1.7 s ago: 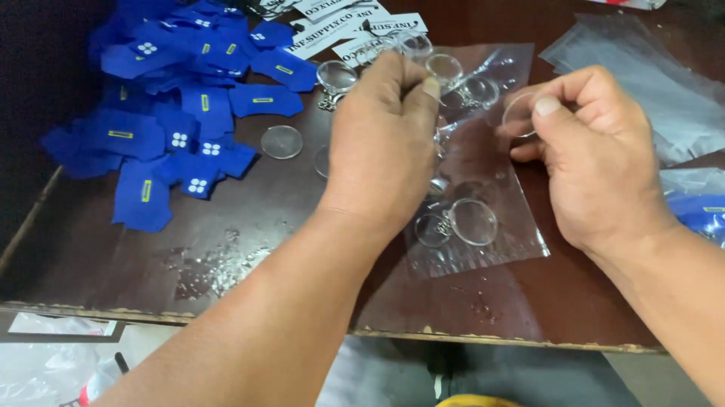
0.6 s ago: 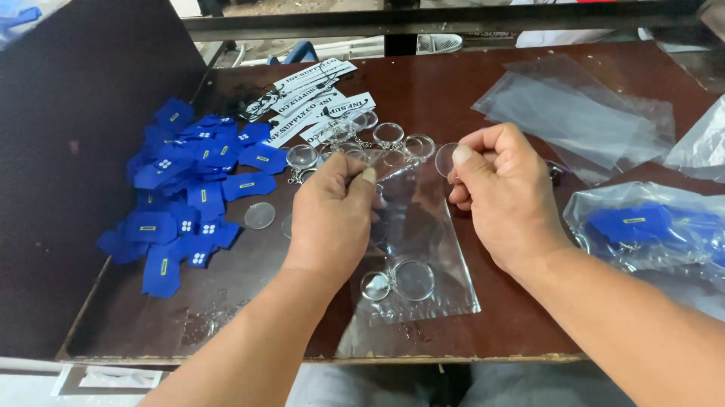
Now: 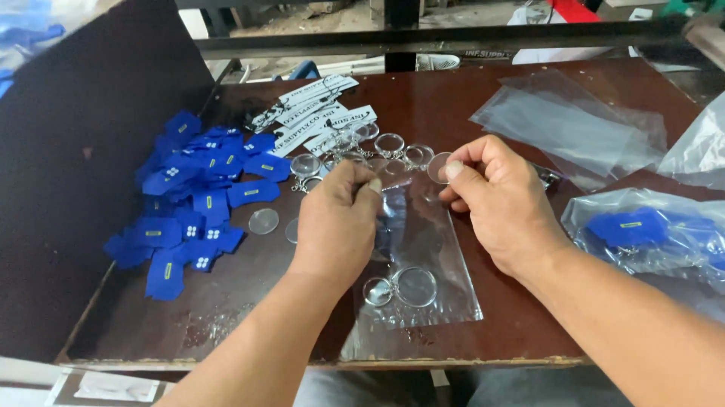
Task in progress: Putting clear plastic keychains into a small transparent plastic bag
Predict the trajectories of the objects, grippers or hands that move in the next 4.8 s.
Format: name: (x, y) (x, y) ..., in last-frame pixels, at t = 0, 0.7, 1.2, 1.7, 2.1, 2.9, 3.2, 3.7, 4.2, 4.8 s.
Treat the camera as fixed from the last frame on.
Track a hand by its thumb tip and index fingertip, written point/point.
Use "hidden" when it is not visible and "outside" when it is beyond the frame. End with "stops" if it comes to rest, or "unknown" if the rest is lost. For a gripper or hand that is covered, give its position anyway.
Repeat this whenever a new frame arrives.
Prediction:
small transparent plastic bag with keychain: (419, 246) (418, 250) (418, 250) (416, 256) (411, 239) (413, 247) (411, 248) (412, 251) (410, 241) (401, 225)
clear round plastic disc: (443, 168) (441, 174) (438, 177) (436, 180) (432, 188) (433, 186) (434, 186) (439, 182) (441, 128) (410, 146)
left hand: (371, 186)/(376, 197) (371, 188)/(378, 196) (371, 187)/(378, 197) (373, 193)/(378, 200) (373, 189)/(381, 195) (374, 187)/(380, 192) (373, 189)/(379, 191) (376, 194)/(383, 194) (373, 187)/(381, 187) (386, 158)/(384, 172)
right hand: (450, 168)/(449, 172) (448, 170)/(447, 181) (446, 170)/(446, 180) (447, 176)/(442, 182) (444, 185)/(437, 186) (446, 182)/(439, 185) (446, 181)/(439, 184) (449, 176)/(442, 176) (451, 121)/(450, 118) (415, 141)/(416, 146)

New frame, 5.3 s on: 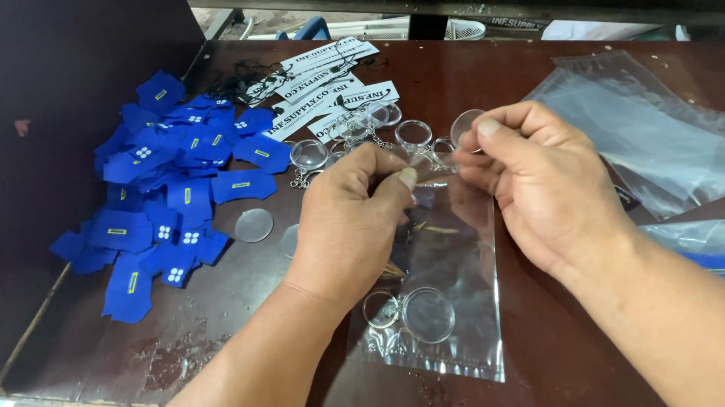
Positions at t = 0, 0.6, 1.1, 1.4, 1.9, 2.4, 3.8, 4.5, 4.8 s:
small transparent plastic bag with keychain: (436, 266) (431, 247) (442, 217) (445, 214) (434, 218) (431, 222) (426, 220) (424, 223) (413, 220)
clear round plastic disc: (470, 130) (457, 123) (454, 117) (460, 114) (443, 111) (444, 107) (430, 109) (429, 233) (429, 233)
left hand: (405, 178)/(409, 189) (395, 164)/(401, 177) (404, 139)/(409, 135) (402, 126)/(406, 143) (394, 129)/(394, 145) (395, 140)/(398, 154) (394, 134)/(397, 151) (380, 141)/(380, 156) (365, 137)/(367, 150)
right hand: (481, 127)/(483, 128) (471, 112)/(469, 115) (452, 103)/(455, 108) (461, 96)/(467, 104) (447, 95)/(451, 96) (446, 92)/(445, 101) (435, 94)/(438, 99) (469, 116)/(456, 91) (469, 230)/(472, 160)

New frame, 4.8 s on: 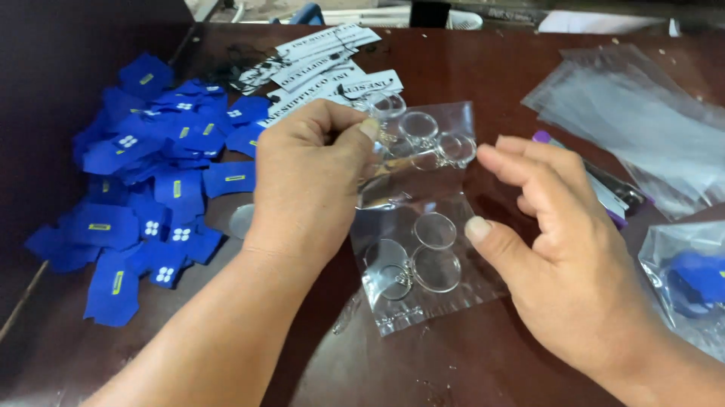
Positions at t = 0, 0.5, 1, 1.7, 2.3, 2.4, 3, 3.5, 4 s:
small transparent plastic bag with keychain: (421, 217) (414, 224) (425, 232) (425, 224) (433, 227) (431, 229) (429, 234) stops
clear round plastic disc: (435, 231) (436, 235) (466, 241) (524, 203) (518, 205) (514, 206) (494, 218) (485, 222) (516, 123)
left hand: (371, 128)/(373, 141) (374, 140)/(379, 152) (373, 139)/(378, 151) (376, 128)/(381, 145) (387, 145)/(393, 161) (381, 151)/(387, 165) (381, 157)/(387, 169) (380, 160)/(389, 172) (386, 161)/(392, 172)
right hand: (481, 229)/(484, 155) (450, 249)/(435, 216) (475, 242)/(487, 248) (535, 193)/(533, 163) (532, 192)/(521, 197) (527, 194)/(517, 196) (498, 216)/(499, 213) (488, 224)/(487, 219) (531, 127)/(537, 116)

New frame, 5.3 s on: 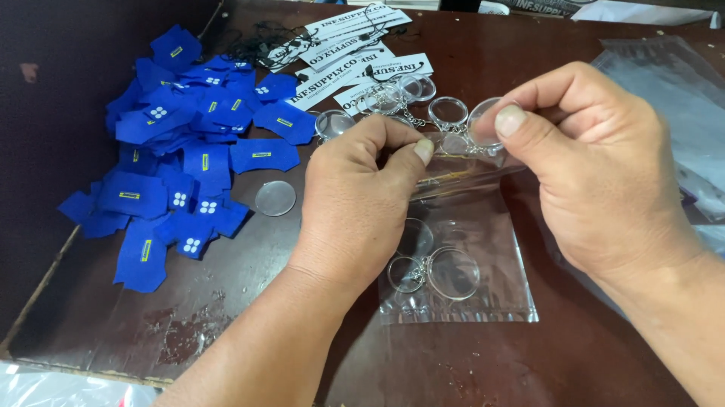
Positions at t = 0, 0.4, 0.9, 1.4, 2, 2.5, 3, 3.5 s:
clear round plastic disc: (491, 122) (488, 131) (486, 137) (489, 141) (491, 141) (499, 141) (496, 140) (490, 139)
right hand: (495, 116)/(496, 114) (495, 120)/(498, 121) (495, 128)/(497, 130) (492, 131)/(497, 134) (498, 128)/(500, 133) (511, 124)/(509, 130) (504, 126)/(505, 131) (505, 125)/(496, 130)

